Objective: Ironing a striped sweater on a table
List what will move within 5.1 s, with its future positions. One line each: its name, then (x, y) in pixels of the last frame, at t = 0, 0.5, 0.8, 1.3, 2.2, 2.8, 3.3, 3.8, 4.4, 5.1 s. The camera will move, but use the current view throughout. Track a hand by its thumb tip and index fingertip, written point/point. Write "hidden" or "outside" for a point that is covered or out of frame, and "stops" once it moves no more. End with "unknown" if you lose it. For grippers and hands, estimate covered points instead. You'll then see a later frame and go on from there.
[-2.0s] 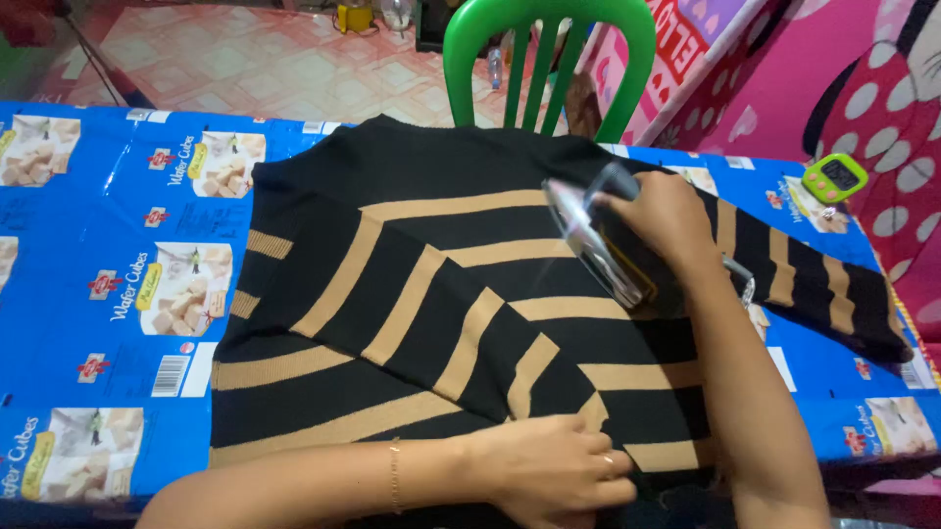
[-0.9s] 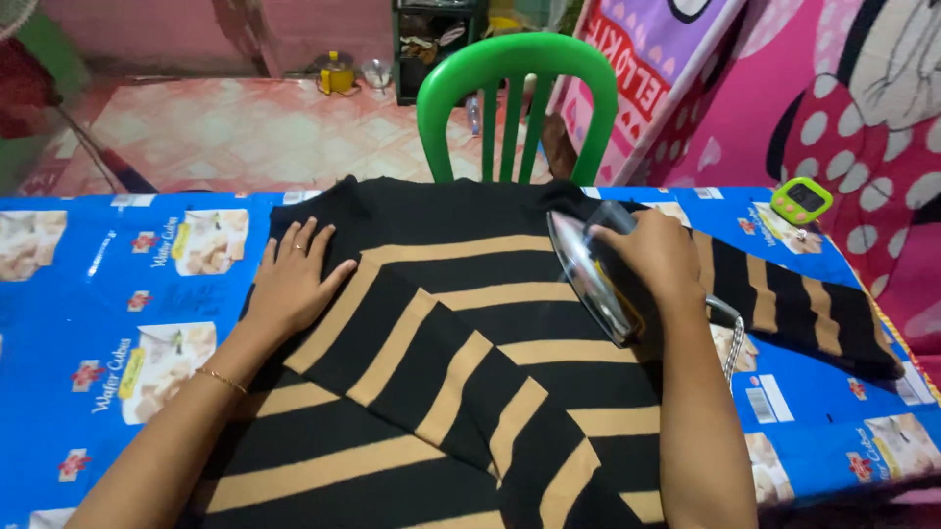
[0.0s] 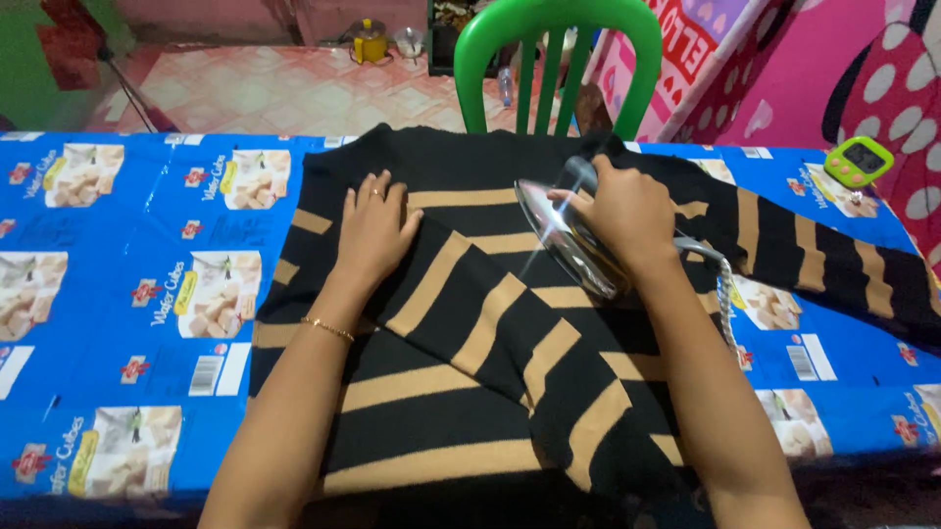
grey and chrome clothes iron: (585, 240) (595, 246) (600, 253) (602, 256) (604, 255) (609, 247) (603, 250) (554, 286) (573, 275) (577, 250)
left hand: (419, 215)/(403, 187) (430, 225)/(415, 198) (454, 246)/(463, 222) (478, 273)/(494, 262) (516, 361)/(544, 367) (411, 268)/(436, 245) (363, 231)/(357, 206) (422, 238)/(421, 209) (424, 239)/(419, 209) (453, 255)/(455, 252)
right hand: (554, 198)/(597, 176) (573, 200)/(598, 200) (576, 228)/(588, 210) (576, 226)/(600, 220) (577, 225)/(597, 222) (578, 209)/(600, 202) (568, 205)/(608, 193) (518, 257)/(551, 240) (543, 262)/(566, 232) (541, 219)/(572, 214)

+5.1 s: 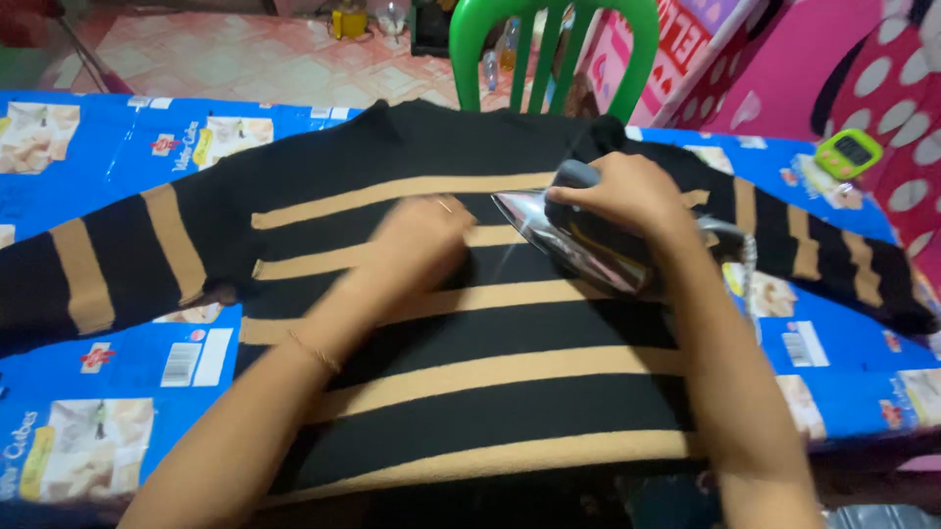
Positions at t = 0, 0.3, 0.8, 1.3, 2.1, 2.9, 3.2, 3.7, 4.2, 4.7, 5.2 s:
grey and chrome clothes iron: (588, 232) (579, 222) (527, 281) (546, 282) (542, 271) (545, 255) (562, 278) (572, 270) (541, 301) (522, 307) (521, 285)
left hand: (458, 235)/(460, 232) (586, 491)/(622, 422) (565, 487)/(623, 437) (560, 488)/(623, 438) (561, 483)/(621, 436) (563, 485)/(624, 438) (559, 483)/(620, 436) (565, 483)/(624, 436) (569, 484)/(622, 440) stops
right hand: (553, 198)/(582, 195) (540, 172)/(591, 169) (485, 279)/(501, 257) (515, 289)/(544, 260) (537, 248)/(539, 251) (556, 225)/(534, 202) (569, 269)/(553, 265) (573, 261)/(554, 257) (556, 282)/(532, 269) (515, 293)/(511, 290) (527, 263)/(515, 261)

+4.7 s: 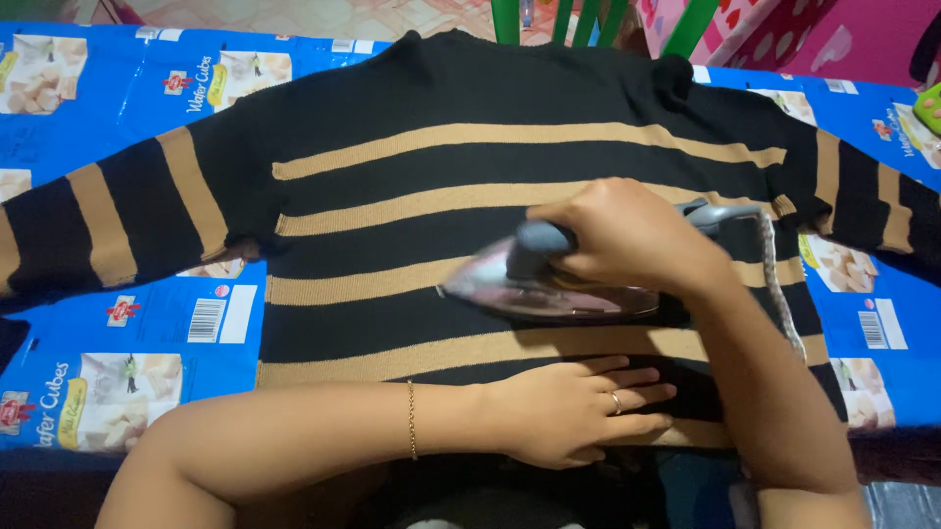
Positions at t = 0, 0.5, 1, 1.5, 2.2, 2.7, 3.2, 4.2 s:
grey and chrome clothes iron: (559, 275) (559, 250) (577, 216) (593, 151) (638, 278) (670, 205) (674, 182) (671, 280)
left hand: (601, 457)/(666, 421) (600, 463)/(664, 425) (599, 461)/(663, 423) (594, 462)/(658, 418) (592, 465)/(660, 421) (596, 462)/(657, 414) (592, 460)/(657, 415) (595, 473)/(652, 454)
right hand: (554, 260)/(549, 257) (569, 226)/(555, 223) (589, 174)/(577, 149) (621, 91)/(617, 83) (642, 261)/(629, 247) (686, 149)/(686, 138) (689, 143)/(685, 130) (814, 130)/(802, 126)

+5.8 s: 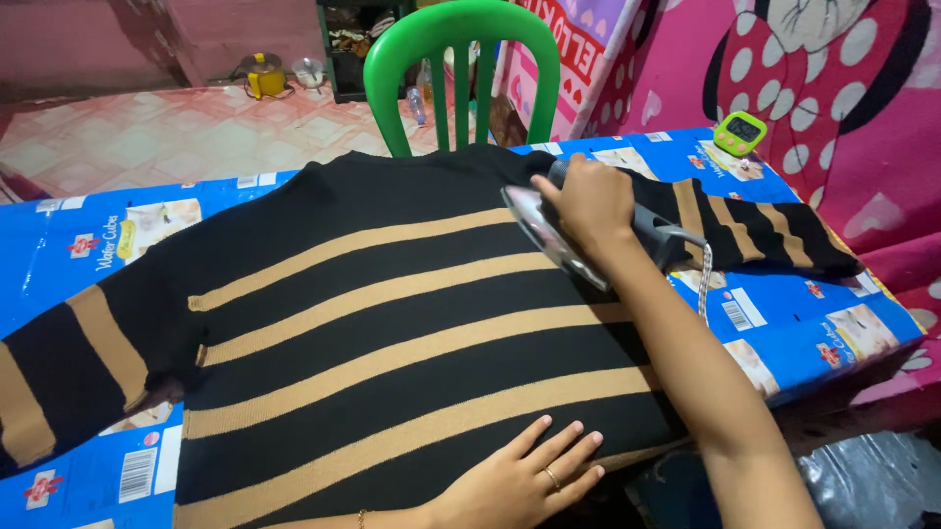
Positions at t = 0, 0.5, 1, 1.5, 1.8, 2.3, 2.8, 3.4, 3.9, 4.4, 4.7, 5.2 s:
grey and chrome clothes iron: (581, 232) (595, 234) (595, 234) (595, 234) (588, 229) (637, 257) (616, 223) (631, 245) (623, 228) (600, 220) (598, 239) (585, 233)
left hand: (563, 500)/(601, 473) (570, 474)/(607, 458) unknown
right hand: (531, 179)/(580, 181) (599, 162)/(588, 152) (566, 166)/(573, 150) (602, 130)/(607, 143) (560, 180)/(596, 179) (608, 195)/(640, 185) (594, 155)/(626, 152) (614, 183)/(644, 174) (600, 177)/(627, 182) (575, 170)/(608, 159) (571, 206)/(584, 200) (559, 212)/(572, 200)

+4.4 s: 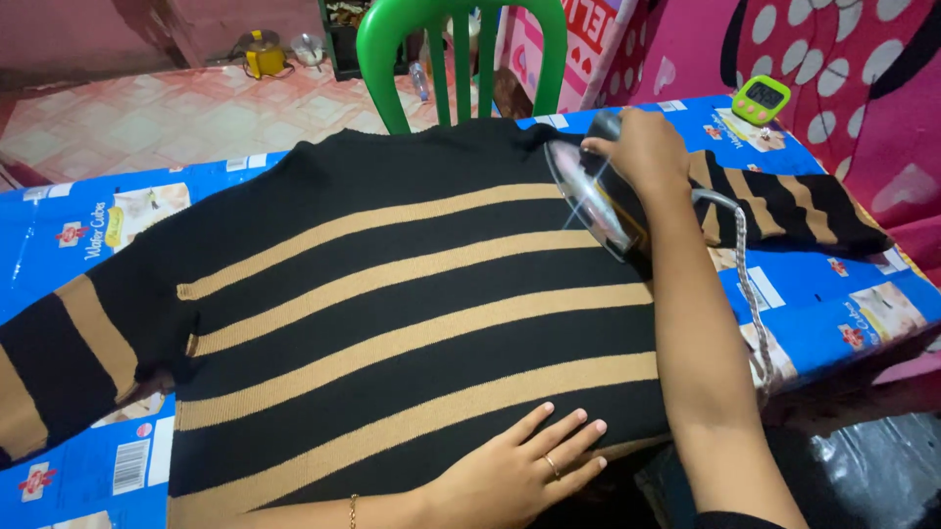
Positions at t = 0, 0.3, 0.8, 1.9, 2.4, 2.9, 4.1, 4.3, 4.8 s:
grey and chrome clothes iron: (609, 198) (606, 219) (593, 214) (590, 187) (585, 187) (550, 243) (524, 325) (508, 300) (499, 343)
right hand: (582, 146)/(617, 133) (577, 185)/(591, 178) (563, 192)/(578, 178) (558, 138)/(599, 136) (559, 140)/(598, 132) (523, 223)/(525, 201) (512, 339)/(506, 328) (474, 303)/(478, 269) (484, 375)/(489, 329)

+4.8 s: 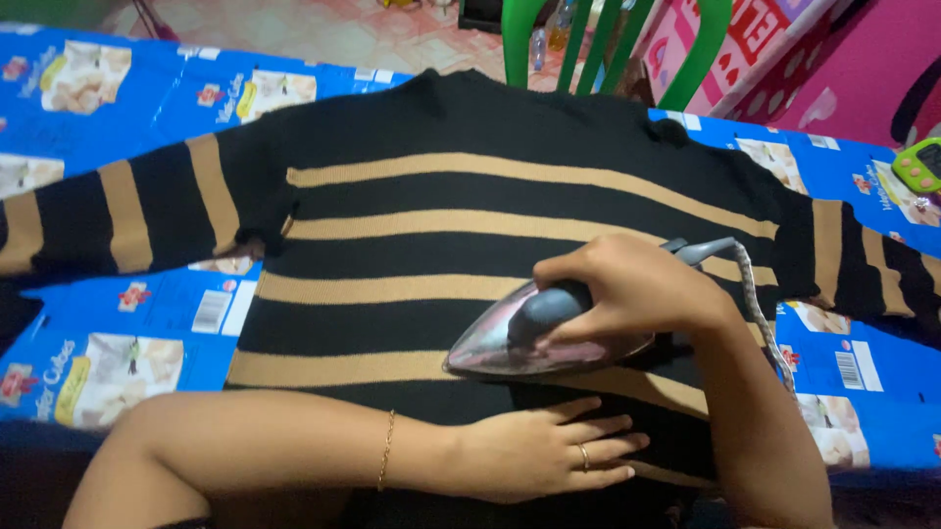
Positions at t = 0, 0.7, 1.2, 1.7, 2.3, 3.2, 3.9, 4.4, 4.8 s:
grey and chrome clothes iron: (556, 326) (553, 313) (576, 312) (578, 310) (584, 279) (600, 280) (592, 239) (597, 238) (610, 257)
left hand: (573, 479)/(630, 472) (571, 484)/(629, 473) (576, 481)/(631, 474) (578, 475)/(628, 474) (578, 474)/(628, 471) (586, 477)/(632, 472) (575, 475)/(632, 476) (588, 465)/(624, 394) (584, 469)/(622, 397)
right hand: (541, 349)/(560, 307) (529, 323)/(557, 289) (568, 332)/(584, 302) (572, 333)/(579, 310) (566, 274)/(582, 257) (590, 282)/(606, 264) (562, 204)/(589, 191) (570, 205)/(590, 188) (591, 249)/(597, 227)

